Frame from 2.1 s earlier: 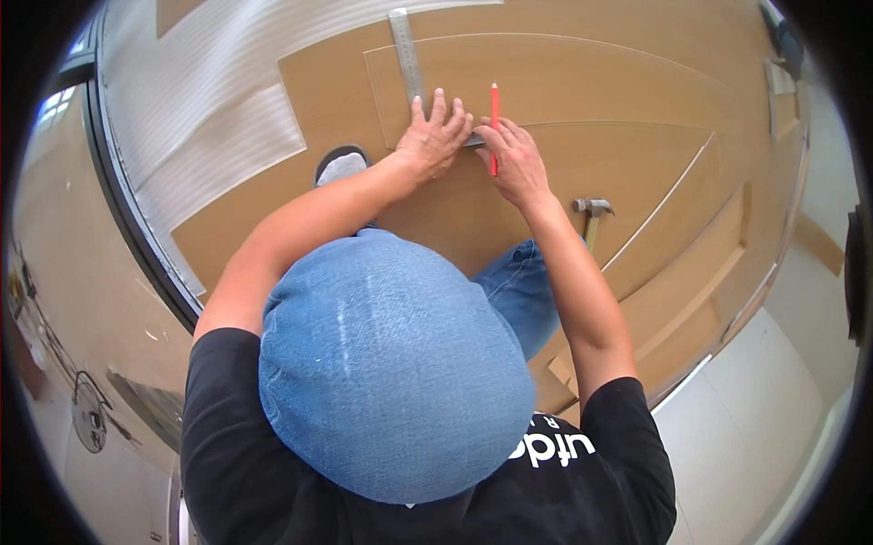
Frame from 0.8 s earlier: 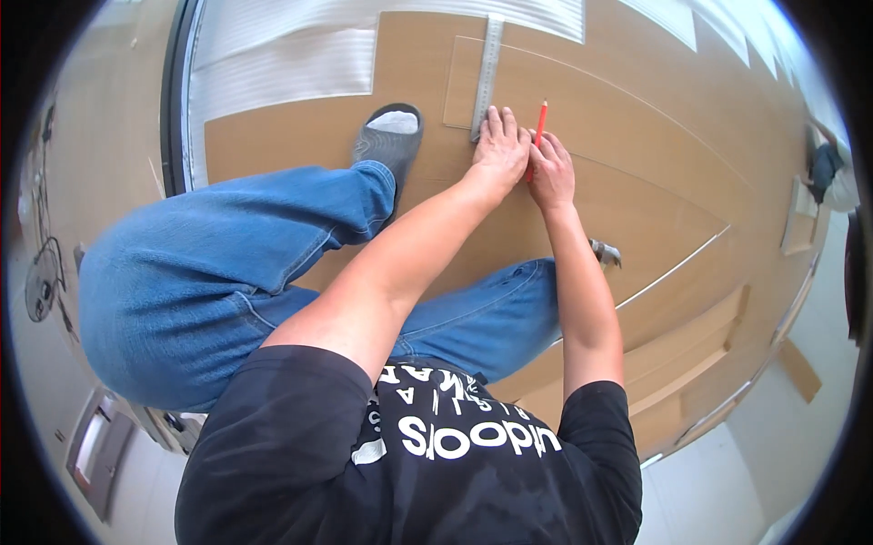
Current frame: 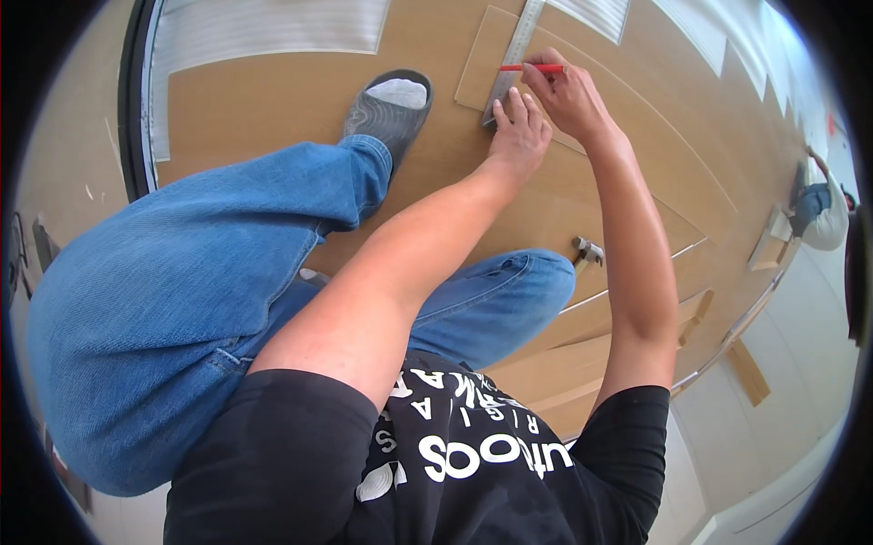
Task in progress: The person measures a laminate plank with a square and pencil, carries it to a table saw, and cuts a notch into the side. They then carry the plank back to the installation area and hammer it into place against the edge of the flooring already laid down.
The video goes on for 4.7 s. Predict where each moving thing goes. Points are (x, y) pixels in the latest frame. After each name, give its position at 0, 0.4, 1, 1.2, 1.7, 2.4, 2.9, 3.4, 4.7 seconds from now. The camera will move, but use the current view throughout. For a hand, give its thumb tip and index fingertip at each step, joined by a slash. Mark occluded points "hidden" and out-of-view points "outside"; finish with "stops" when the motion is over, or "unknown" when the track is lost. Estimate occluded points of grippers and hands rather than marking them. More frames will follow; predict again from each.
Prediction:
metal try square: (514, 56) (511, 53) (511, 59) (511, 57) (538, 93) (437, 182) stops
red pencil: (533, 68) (511, 70) (508, 88) (505, 88) (580, 192) (514, 181) stops
long wood-look laminate plank: (630, 129) (630, 129) (630, 129) (630, 129) (630, 129) (606, 89) (648, 142) (629, 268) (517, 331)
left hand: (533, 143)/(537, 112) (529, 144)/(536, 112) (531, 136)/(537, 108) (533, 142)/(539, 114) (536, 165)/(539, 150) (451, 7)/outside outside/(525, 8) (522, 141)/(535, 120) (761, 40)/(781, 49)
right hand: (526, 69)/(531, 66) (504, 71)/(513, 73) (499, 90)/(507, 92) (496, 90)/(506, 93) (549, 209)/(594, 191) (497, 205)/(497, 200) (535, 189)/(528, 184) (579, 346)/(579, 325) (390, 361)/(377, 357)

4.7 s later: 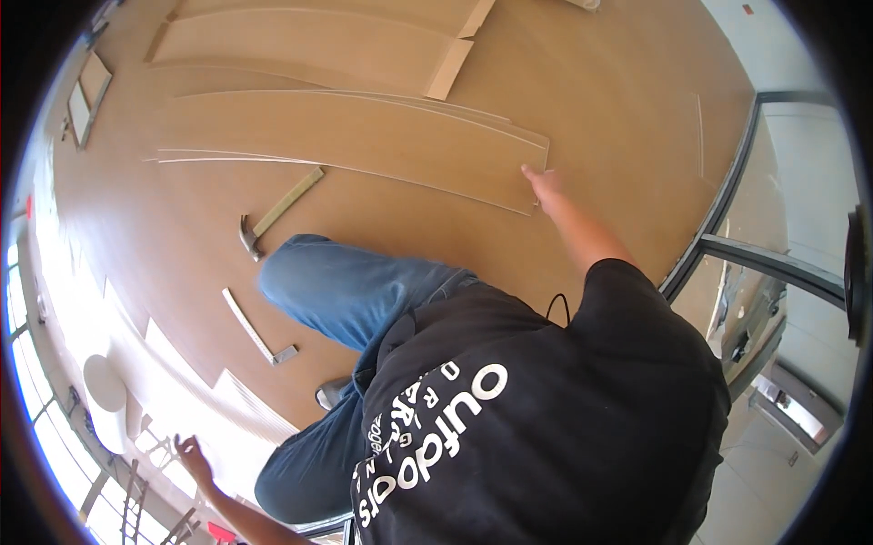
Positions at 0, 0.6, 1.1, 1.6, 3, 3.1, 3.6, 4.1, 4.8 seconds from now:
long wood-look laminate plank: (362, 134) (362, 47) (341, 116) (334, 105) (147, 165) (121, 183) (89, 414) outside outside
long wood-look laminate plank: (457, 109) (457, 109) (457, 109) (392, 84) (151, 207) (137, 219) (131, 458) hidden hidden
left hand: (193, 433)/(178, 427) (247, 388)/(237, 380) (268, 397)/(259, 390) (242, 340)/(240, 325) (114, 216)/(129, 189) (93, 257)/(108, 229) unknown
right hand: (532, 166)/(546, 172) (546, 13)/(540, 23) (500, 121)/(501, 132) (502, 121)/(501, 129) outside outside unknown

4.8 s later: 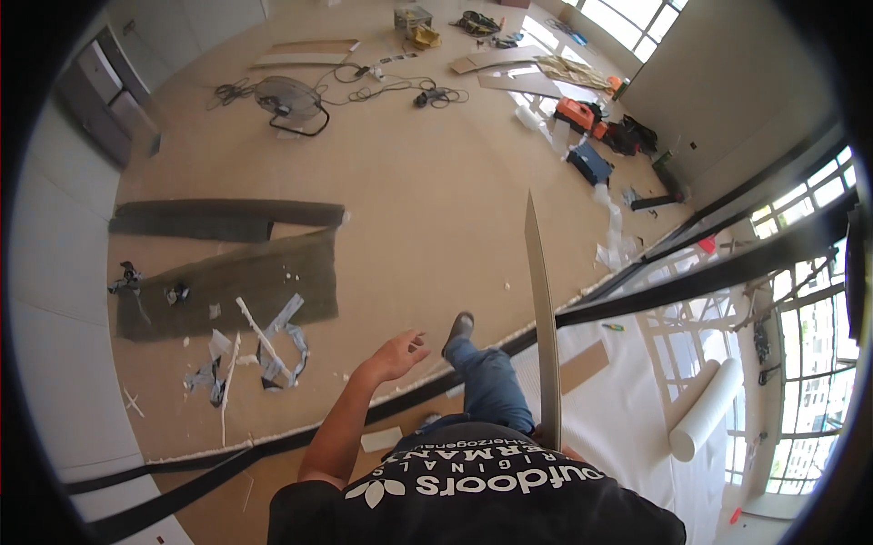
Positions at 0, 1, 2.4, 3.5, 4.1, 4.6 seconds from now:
long wood-look laminate plank: (548, 361) (460, 35) outside (366, 20) (360, 34) (361, 52)
long wood-look laminate plank: hidden hidden hidden (402, 47) (390, 54) (401, 75)
left hand: (425, 350)/(420, 334) (404, 94)/(403, 101) (376, 4)/(383, 5) (380, 35)/(384, 40) (369, 33)/(373, 40) (382, 53)/(386, 59)
right hand: (535, 431)/(536, 437) (491, 80)/(488, 100) outside (392, 20)/(396, 23) (444, 3)/(452, 3) (454, 20)/(455, 22)

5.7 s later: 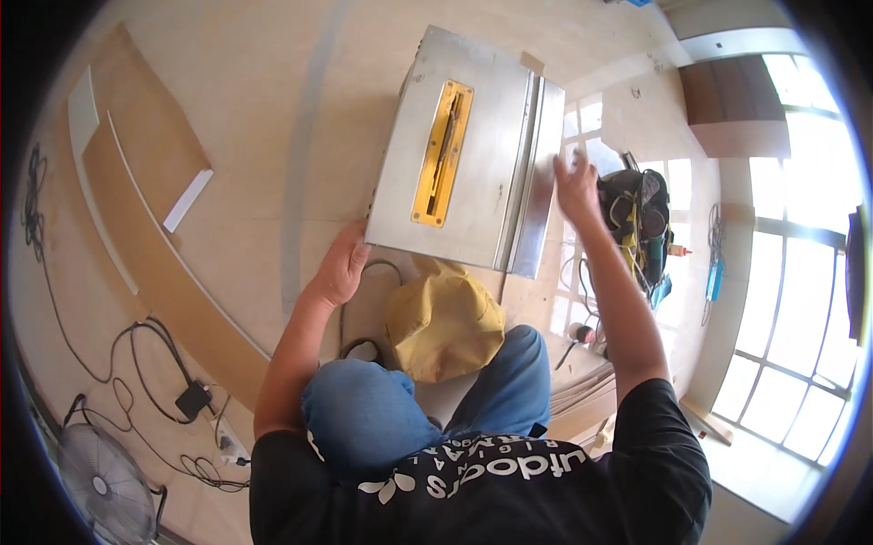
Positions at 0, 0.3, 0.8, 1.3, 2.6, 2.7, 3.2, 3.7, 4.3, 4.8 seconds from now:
long wood-look laminate plank: (166, 279) (166, 279) (208, 322) (182, 315) (469, 202) (601, 246) (621, 164) (586, 146) (563, 139) (562, 146)
left hand: (372, 248)/(365, 220) (406, 269)/(404, 244) (231, 341)/(208, 351) (208, 337)/(200, 347) (183, 235)/(201, 212) (309, 142)/(298, 115) (400, 45)/(389, 40) (419, 69)/(409, 48) stops
right hand: (553, 161)/(578, 152) (562, 56)/(556, 60) (543, 63)/(541, 63) (568, 191)/(580, 180) (652, 274)/(591, 217) (667, 254)/(648, 220) (676, 198)/(674, 193) (646, 177)/(642, 172) (634, 182)/(631, 175) (633, 185)/(630, 178)

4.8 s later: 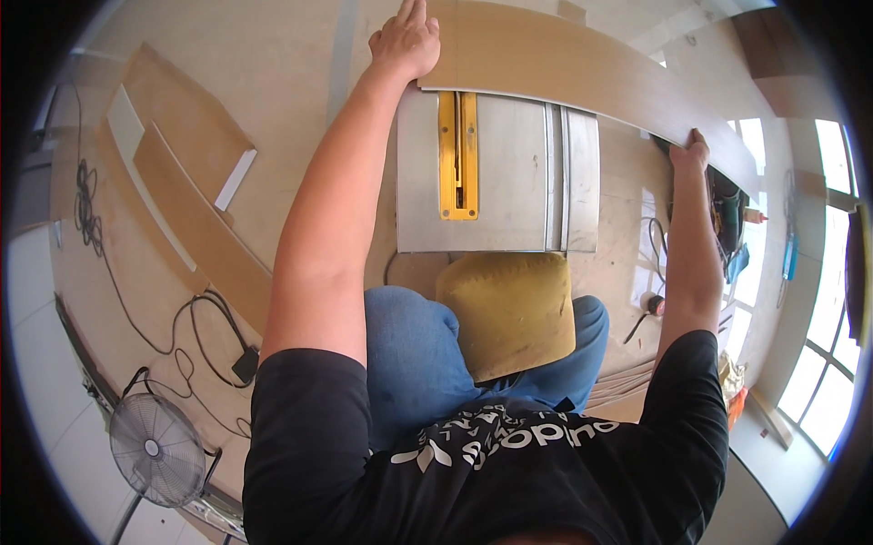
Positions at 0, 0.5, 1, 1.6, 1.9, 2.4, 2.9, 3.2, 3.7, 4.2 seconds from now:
long wood-look laminate plank: (593, 71) (594, 71) (593, 72) (595, 74) (592, 73) (592, 78) (595, 84) (595, 89) (602, 97) (604, 113)
right hand: (693, 127)/(689, 120) (694, 128)/(689, 120) (696, 129)/(692, 121) (696, 131)/(693, 123) (695, 132)/(692, 124) (696, 136)/(692, 129) (695, 140)/(692, 133) (695, 143)/(691, 136) (697, 151)/(692, 144) (697, 158)/(692, 151)

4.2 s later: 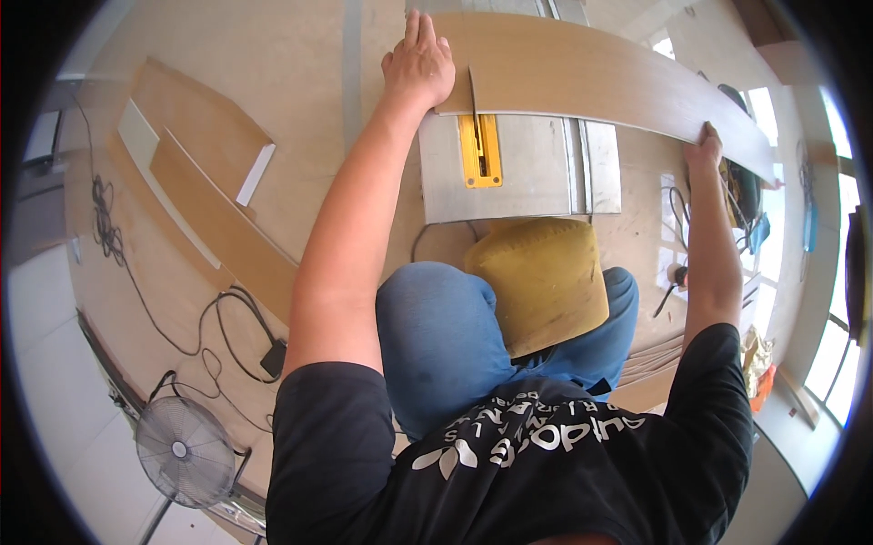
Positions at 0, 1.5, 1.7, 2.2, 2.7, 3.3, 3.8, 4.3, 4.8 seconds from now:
long wood-look laminate plank: (610, 79) (630, 113) (631, 118) (633, 128) (634, 136) (625, 128) (632, 146) (680, 309) (676, 404)
small laminate offcut: hidden hidden hidden hidden hidden hidden (457, 139) (401, 144) (402, 137)
left hand: (440, 40)/(421, 18) (438, 73)/(415, 48) (439, 78)/(416, 51) (441, 89)/(418, 60) (443, 96)/(418, 66) unknown
right hand: (706, 120)/(701, 114) (705, 138)/(700, 132) (706, 141)/(701, 135) (708, 145)/(702, 141) (709, 150)/(704, 145) (712, 154)/(707, 149) (714, 170)/(710, 162) (766, 279)/(756, 275) (704, 405)/(705, 398)

